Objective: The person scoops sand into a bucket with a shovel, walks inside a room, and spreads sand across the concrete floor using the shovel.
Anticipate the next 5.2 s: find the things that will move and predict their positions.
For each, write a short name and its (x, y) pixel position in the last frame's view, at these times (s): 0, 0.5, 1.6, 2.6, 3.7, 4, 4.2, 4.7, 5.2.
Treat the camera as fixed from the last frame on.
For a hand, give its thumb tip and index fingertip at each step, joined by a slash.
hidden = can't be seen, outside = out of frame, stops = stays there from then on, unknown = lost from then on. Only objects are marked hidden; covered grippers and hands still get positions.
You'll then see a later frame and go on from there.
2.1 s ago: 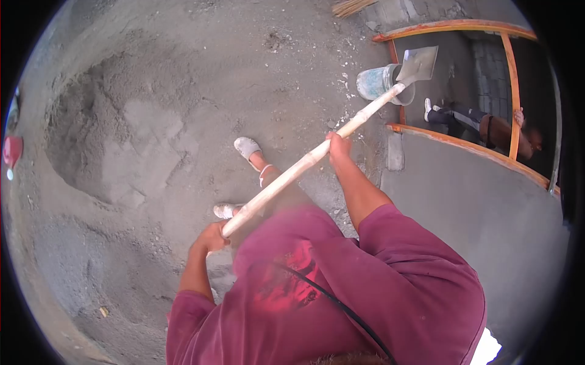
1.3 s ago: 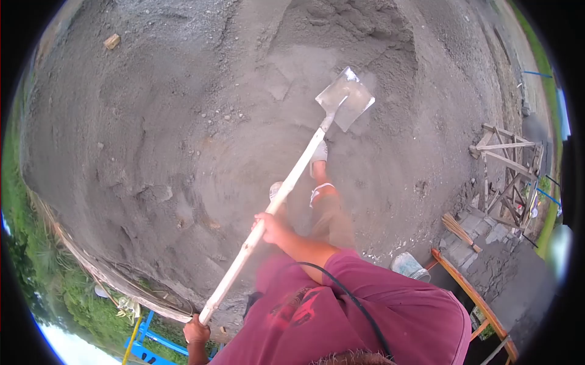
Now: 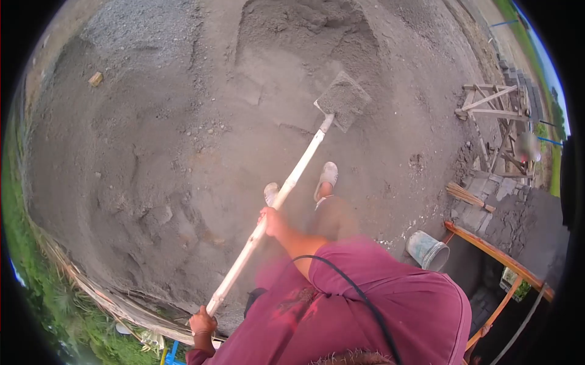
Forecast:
shovel with bamboo handle: (298, 171) (383, 226) (428, 251) (299, 131) (318, 195) (370, 217) (404, 238) (414, 264) (422, 232)
left hand: (212, 317)/(205, 312) (258, 258)/(260, 248) (333, 250)/(335, 244) (269, 250)/(258, 243) (226, 322)/(219, 315) (239, 262)/(239, 255) (292, 237)/(294, 230) (369, 259)/(368, 258) (304, 240)/(304, 233)
right hand: (262, 211)/(264, 213) (358, 221)/(359, 224) (410, 244)/(407, 246) (289, 135)/(291, 138) (292, 212)/(293, 214) (353, 214)/(353, 217) (392, 231)/(391, 233) (407, 262)/(405, 264) (410, 226)/(410, 228)

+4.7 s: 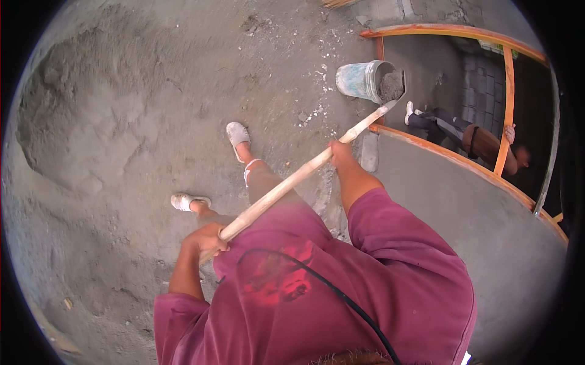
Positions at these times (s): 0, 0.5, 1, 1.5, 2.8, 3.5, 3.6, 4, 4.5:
shovel with bamboo handle: (324, 157) (272, 139) (173, 214) (141, 172) (346, 140) (264, 138) (222, 146) (58, 236) hidden
left hand: (228, 250)/(232, 242) (185, 271)/(182, 263) (235, 340)/(229, 339) (201, 274)/(195, 270) (225, 240)/(225, 232) (144, 273)/(141, 258) (127, 289)/(122, 278) unknown
right hand: (329, 143)/(333, 143) (256, 143)/(259, 144) (176, 248)/(179, 247) (140, 166)/(142, 165) (330, 143)/(331, 147) (241, 145)/(247, 142) (209, 149)/(213, 144) (74, 182)/(78, 179) (112, 96)/(107, 97)

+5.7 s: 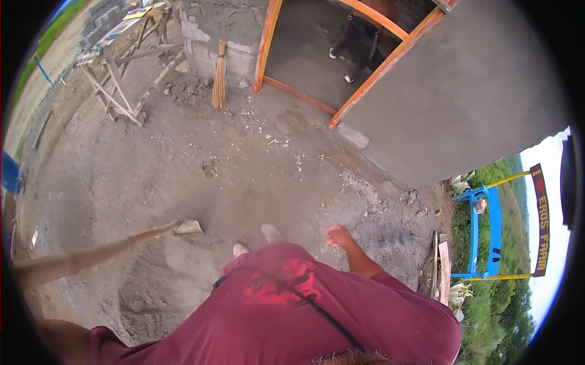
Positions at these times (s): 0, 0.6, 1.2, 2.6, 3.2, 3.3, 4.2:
shovel with bamboo handle: (130, 243) (99, 261) (97, 274) (106, 276) (107, 264) stops
right hand: (328, 235)/(327, 233) (318, 246)/(316, 246) (317, 246)/(316, 246) (314, 244)/(313, 245) (317, 242)/(315, 241) stops

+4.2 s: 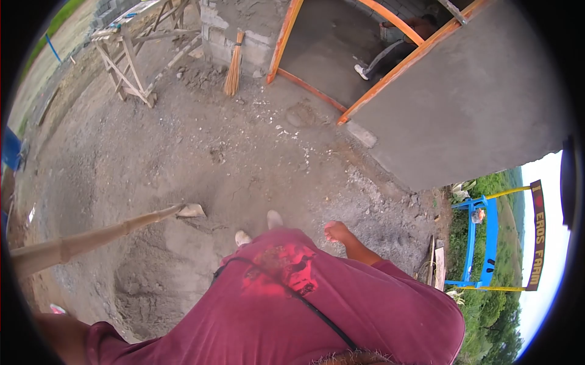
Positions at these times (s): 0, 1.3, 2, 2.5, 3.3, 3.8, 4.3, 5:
shovel with bamboo handle: (126, 226) (126, 230) (126, 230) (126, 228) (129, 213) (134, 183) (201, 109) (318, 6)
right hand: (325, 230)/(324, 229) (326, 229)/(325, 227) (323, 233)/(322, 231) (325, 231)/(324, 230) (321, 232)/(320, 232) (330, 230)/(329, 231) (347, 208)/(344, 208) (355, 133)/(353, 133)

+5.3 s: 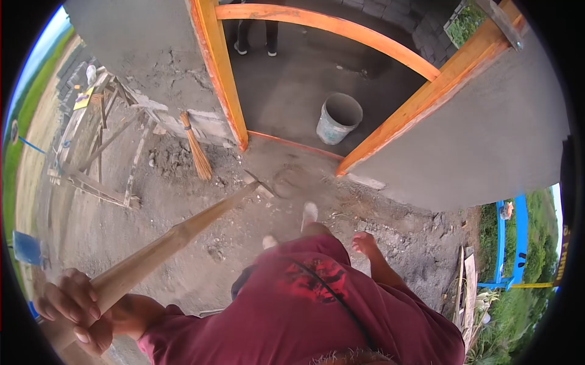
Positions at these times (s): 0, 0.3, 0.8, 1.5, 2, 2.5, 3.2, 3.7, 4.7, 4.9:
shovel with bamboo handle: (181, 235) (243, 173) (297, 163) (242, 106) (237, 118) (269, 116) (284, 108) (298, 99) (313, 41) (317, 35)
right hand: (354, 240)/(354, 238) (320, 182)/(317, 185) (289, 162)/(286, 168) (274, 93)/(276, 95) (270, 82)/(272, 82) (281, 90)/(282, 90) (297, 89)/(299, 90) (310, 87)/(312, 88) (330, 59)/(331, 60) (331, 55)/(333, 56)

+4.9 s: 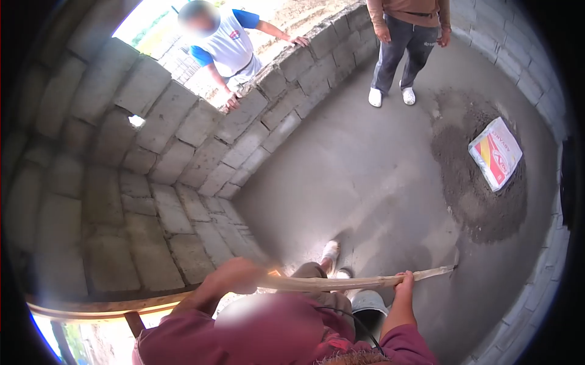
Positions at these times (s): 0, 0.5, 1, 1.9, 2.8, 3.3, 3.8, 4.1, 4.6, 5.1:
shovel with bamboo handle: (370, 283) (386, 263) (394, 275) (341, 300) (326, 315) (320, 316) (410, 262) (419, 265) (351, 322) hidden
left hand: (251, 284)/(259, 279) (266, 260)/(277, 253) (278, 283)/(283, 277) (254, 310)/(262, 303) (247, 321)/(254, 317) (248, 321)/(250, 318) (243, 306)/(233, 293) (244, 337)/(242, 330) (247, 354)/(245, 351) outside
right hand: (407, 270)/(408, 272) (417, 262)/(417, 264) (421, 268)/(420, 269) (407, 278)/(408, 279) (395, 288)/(397, 290) (376, 295)/(377, 297) (413, 247)/(410, 244) (415, 229)/(420, 225) (312, 284)/(317, 278) (230, 340)/(232, 336)

